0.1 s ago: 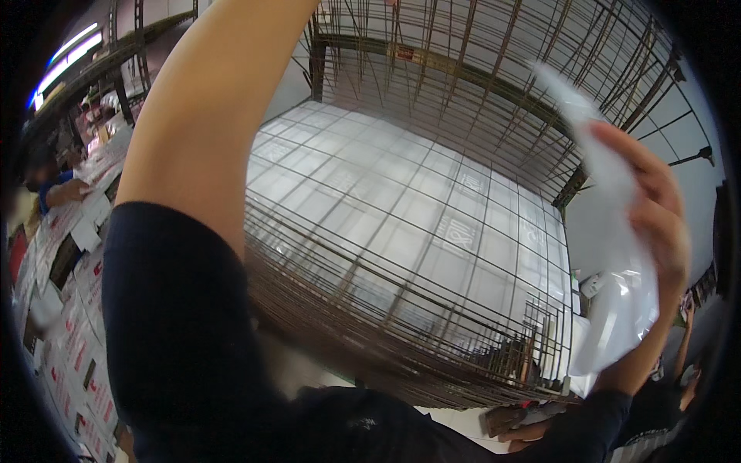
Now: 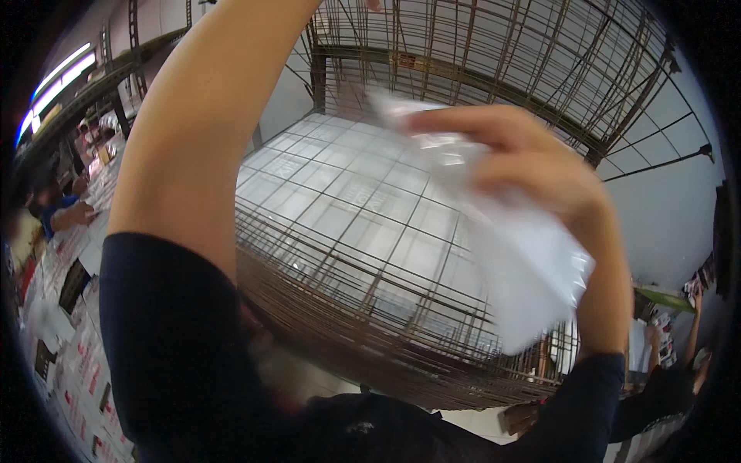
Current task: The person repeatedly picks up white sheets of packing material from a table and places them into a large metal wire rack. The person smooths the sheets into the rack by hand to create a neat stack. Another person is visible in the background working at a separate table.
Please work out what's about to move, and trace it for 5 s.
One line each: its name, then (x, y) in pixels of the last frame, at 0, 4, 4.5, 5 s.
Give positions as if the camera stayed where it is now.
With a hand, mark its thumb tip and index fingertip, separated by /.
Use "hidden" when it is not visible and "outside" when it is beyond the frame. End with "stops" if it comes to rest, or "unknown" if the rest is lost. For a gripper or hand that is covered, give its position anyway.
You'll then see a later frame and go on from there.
translucent white plastic sheet with logo: (506, 231) hidden hidden (326, 131)
translucent white plastic sheet with logo: hidden (636, 335) (585, 344) (569, 350)
right hand: (474, 185)/(412, 130) (604, 376)/(601, 372) (562, 357)/(565, 354) (563, 364)/(560, 363)

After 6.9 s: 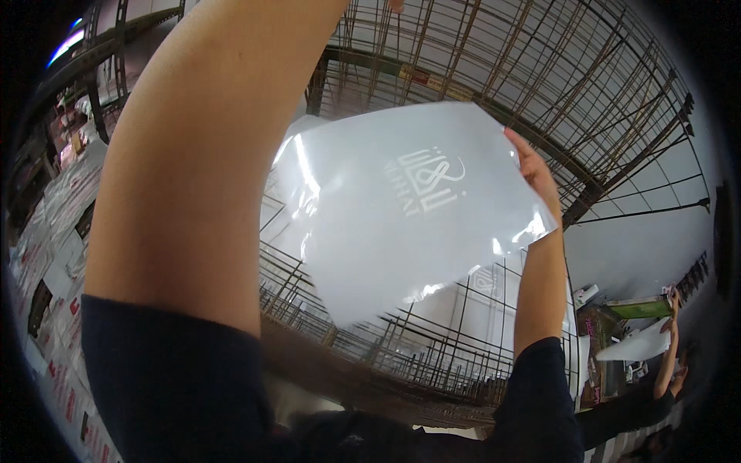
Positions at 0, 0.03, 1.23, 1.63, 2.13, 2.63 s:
translucent white plastic sheet with logo: (411, 203) (408, 198) (406, 182) (406, 181) (409, 181) (408, 173)
right hand: (520, 173)/(502, 134) (515, 181)/(499, 145) (469, 207)/(471, 197) (468, 208)/(471, 199) (469, 205)/(473, 197) (501, 167)/(505, 159)

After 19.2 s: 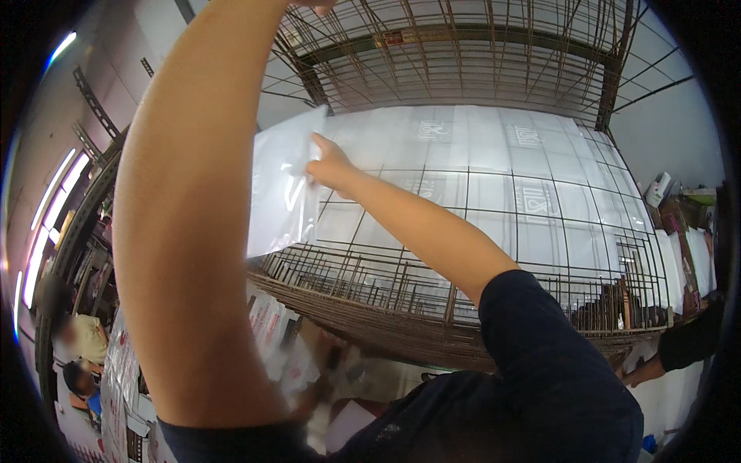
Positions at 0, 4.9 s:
translucent white plastic sheet with logo: (280, 185) (312, 188)
right hand: (305, 166)/(311, 137) (653, 288)/(651, 288)

